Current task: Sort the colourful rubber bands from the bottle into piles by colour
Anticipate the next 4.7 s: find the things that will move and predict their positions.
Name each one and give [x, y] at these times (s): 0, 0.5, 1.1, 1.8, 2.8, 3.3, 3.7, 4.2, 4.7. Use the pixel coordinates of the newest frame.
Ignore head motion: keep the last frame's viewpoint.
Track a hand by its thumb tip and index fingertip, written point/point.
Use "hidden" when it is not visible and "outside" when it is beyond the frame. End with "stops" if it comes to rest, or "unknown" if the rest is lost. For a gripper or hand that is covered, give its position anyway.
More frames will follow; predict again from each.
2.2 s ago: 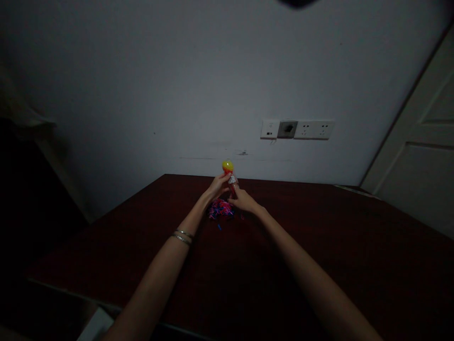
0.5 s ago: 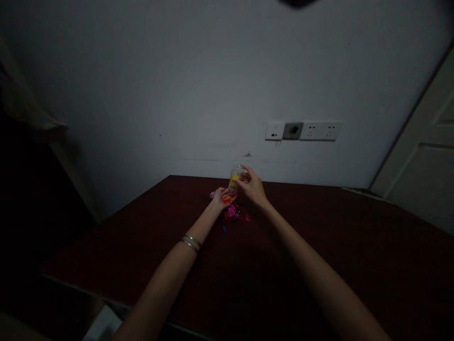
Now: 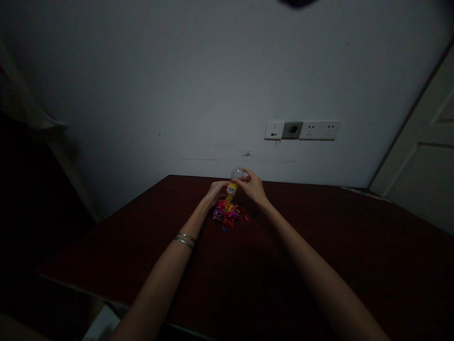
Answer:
clear plastic bottle: [235, 183] [236, 182] [233, 184] [230, 183] [226, 178] [235, 183] stops
left hand: [228, 185]/[231, 185] [233, 192]/[238, 183] [234, 192]/[235, 186] [232, 189]/[234, 182] [229, 180]/[228, 176] unknown
right hand: [234, 181]/[239, 169] [234, 183]/[239, 169] [241, 185]/[237, 168] [240, 184]/[236, 170] [239, 189]/[235, 189] [234, 183]/[240, 169] [238, 179]/[242, 169] [236, 181]/[240, 172] [237, 182]/[241, 174]

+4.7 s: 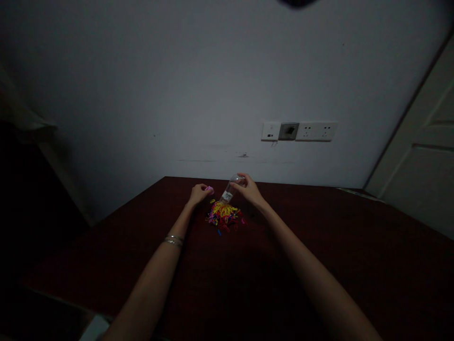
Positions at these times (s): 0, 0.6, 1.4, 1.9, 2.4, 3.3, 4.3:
pink bottle cap: [209, 190] [215, 186] [214, 189] [213, 189] [219, 185] [218, 175] [214, 178]
left hand: [212, 190]/[210, 190] [213, 183]/[218, 183] [214, 181]/[216, 191] [214, 180]/[216, 190] [221, 189]/[223, 181] [227, 170]/[222, 164] [218, 168]/[219, 164]
right hand: [232, 184]/[237, 176] [238, 182]/[247, 177] [233, 192]/[238, 179] [235, 194]/[234, 183] [239, 182]/[243, 185] [241, 182]/[236, 189] [232, 188]/[224, 198]

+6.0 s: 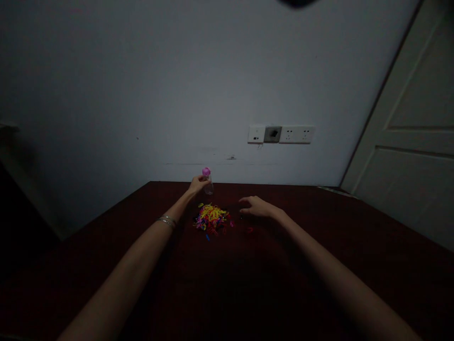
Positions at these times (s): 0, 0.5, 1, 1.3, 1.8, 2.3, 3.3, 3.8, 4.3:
clear plastic bottle: [208, 184] [212, 186] [212, 187] [212, 190] [212, 190] [211, 197] [213, 188] stops
pink bottle cap: [206, 171] [212, 176] [212, 175] [211, 179] [211, 179] [210, 202] [214, 178] stops
left hand: [212, 182]/[209, 179] [215, 185]/[213, 181] [215, 192]/[212, 180] [211, 192]/[202, 181] [211, 209]/[211, 201] [208, 201]/[207, 187] [214, 196]/[214, 189] [216, 199]/[214, 188] [209, 207]/[213, 204]
right hand: [240, 212]/[237, 204] [254, 241]/[244, 218] [243, 223]/[237, 217] [244, 218]/[239, 220] [223, 206]/[224, 192] [213, 204]/[209, 194] [214, 193]/[215, 187] [218, 195]/[219, 187] [210, 224]/[210, 208]

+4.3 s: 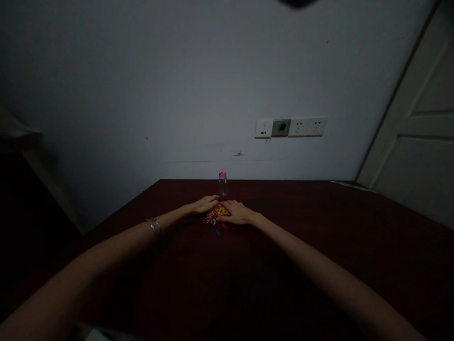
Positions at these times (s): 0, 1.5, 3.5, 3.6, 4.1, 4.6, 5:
right hand: [219, 219]/[219, 204] [219, 192]/[216, 191] [222, 214]/[218, 209] [223, 208]/[218, 204] [226, 199]/[218, 195] [224, 212]/[219, 207] [224, 197]/[222, 192]

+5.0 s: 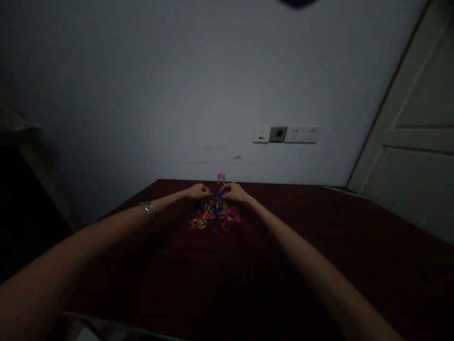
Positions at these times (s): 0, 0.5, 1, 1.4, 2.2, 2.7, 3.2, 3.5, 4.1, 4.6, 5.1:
pile of colourful rubber bands: [216, 210] [216, 215] [215, 214] [215, 216] [215, 216] [215, 216] [215, 216] [215, 216] [215, 216] [215, 216] [218, 220]
left hand: [212, 196]/[207, 199] [203, 194]/[209, 193] [207, 200]/[213, 200] [217, 206]/[220, 206] [239, 202]/[243, 194] [258, 213]/[258, 207] [259, 213]/[257, 209] [259, 213]/[257, 210] [259, 213]/[257, 209] [258, 213]/[262, 209] [223, 202]/[225, 199]
right hand: [222, 198]/[220, 193] [224, 192]/[219, 192] [225, 200]/[218, 198] [223, 203]/[217, 201] [258, 205]/[252, 204] [265, 210]/[261, 206] [267, 212]/[262, 207] [267, 212]/[261, 207] [267, 212]/[261, 207] [263, 211]/[257, 204] [230, 227]/[233, 204]

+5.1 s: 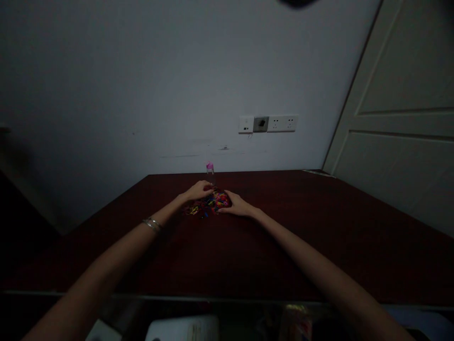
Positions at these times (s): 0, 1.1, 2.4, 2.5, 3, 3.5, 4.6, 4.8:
pile of colourful rubber bands: [208, 204] [208, 203] [200, 196] [200, 196] [200, 196] [200, 196] [197, 202] [196, 202]
handful of colourful rubber bands: hidden hidden [248, 184] [248, 193] [251, 196] stops
left hand: [213, 191]/[215, 188] [209, 203]/[211, 196] [245, 187]/[245, 185] [249, 189]/[249, 187] [242, 182]/[244, 188] [232, 192]/[239, 188] [194, 193]/[194, 190] [194, 194]/[198, 193]
right hand: [220, 212]/[222, 191] [211, 204]/[212, 197] [252, 185]/[252, 184] [252, 186]/[253, 186] [251, 185]/[254, 189] [248, 185]/[255, 193] [202, 199]/[205, 189] [199, 203]/[202, 191]

